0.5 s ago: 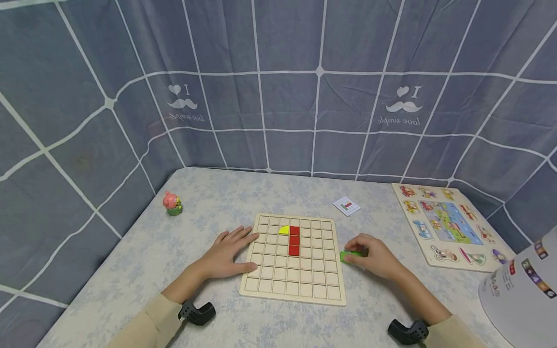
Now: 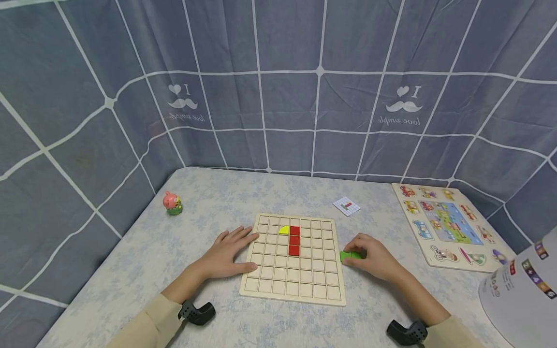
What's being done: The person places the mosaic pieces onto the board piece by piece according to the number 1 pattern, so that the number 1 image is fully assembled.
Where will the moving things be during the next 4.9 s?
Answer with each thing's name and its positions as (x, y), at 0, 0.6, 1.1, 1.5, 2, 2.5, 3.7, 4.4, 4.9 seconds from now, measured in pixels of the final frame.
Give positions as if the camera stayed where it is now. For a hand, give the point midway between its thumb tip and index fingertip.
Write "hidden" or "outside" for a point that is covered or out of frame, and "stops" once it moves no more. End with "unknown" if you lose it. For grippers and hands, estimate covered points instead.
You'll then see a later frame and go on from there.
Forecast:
green square mosaic tile: (346, 256) (346, 258) (336, 254) (329, 254) (311, 254) (297, 256) (281, 262) stops
right hand: (340, 258) (342, 253) (332, 247) (322, 248) (305, 251) (290, 252) (277, 260) (277, 260) (292, 258)

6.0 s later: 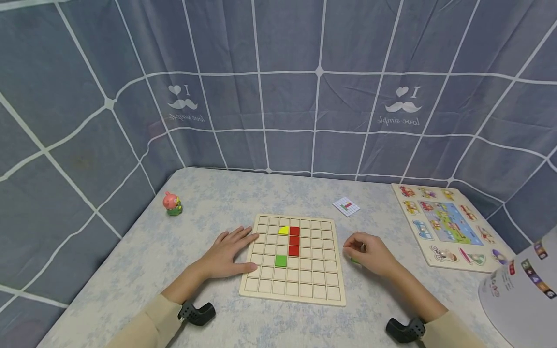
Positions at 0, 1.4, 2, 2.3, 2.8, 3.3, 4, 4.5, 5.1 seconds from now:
green square mosaic tile: (356, 259) (357, 256) (353, 256) (350, 255) (339, 254) (321, 255) (300, 258) (294, 261) (293, 262)
right hand: (341, 250) (353, 257) (349, 254) (345, 253) (334, 252) (316, 255) (295, 258) (290, 260) (289, 261)

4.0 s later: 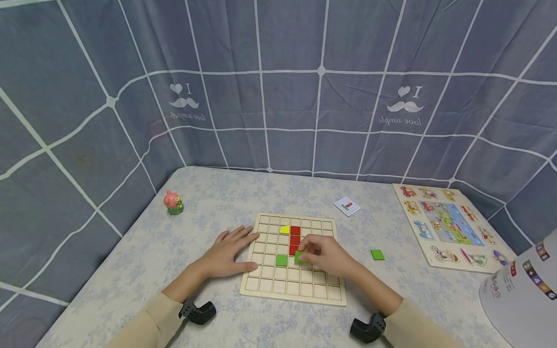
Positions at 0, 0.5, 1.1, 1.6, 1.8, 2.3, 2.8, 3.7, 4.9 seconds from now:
right hand: (296, 258) (290, 260) (290, 261) (293, 260) (296, 258) (320, 254) (341, 248) (369, 244) (374, 252)

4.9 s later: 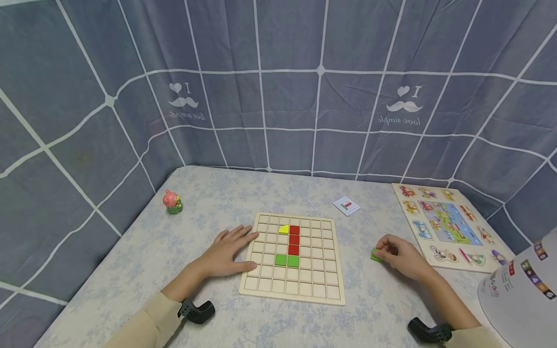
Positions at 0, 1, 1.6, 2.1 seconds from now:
green square mosaic tile: (377, 255) (349, 255) (325, 255) (306, 260)
right hand: (373, 251) (344, 252) (318, 252) (301, 257)

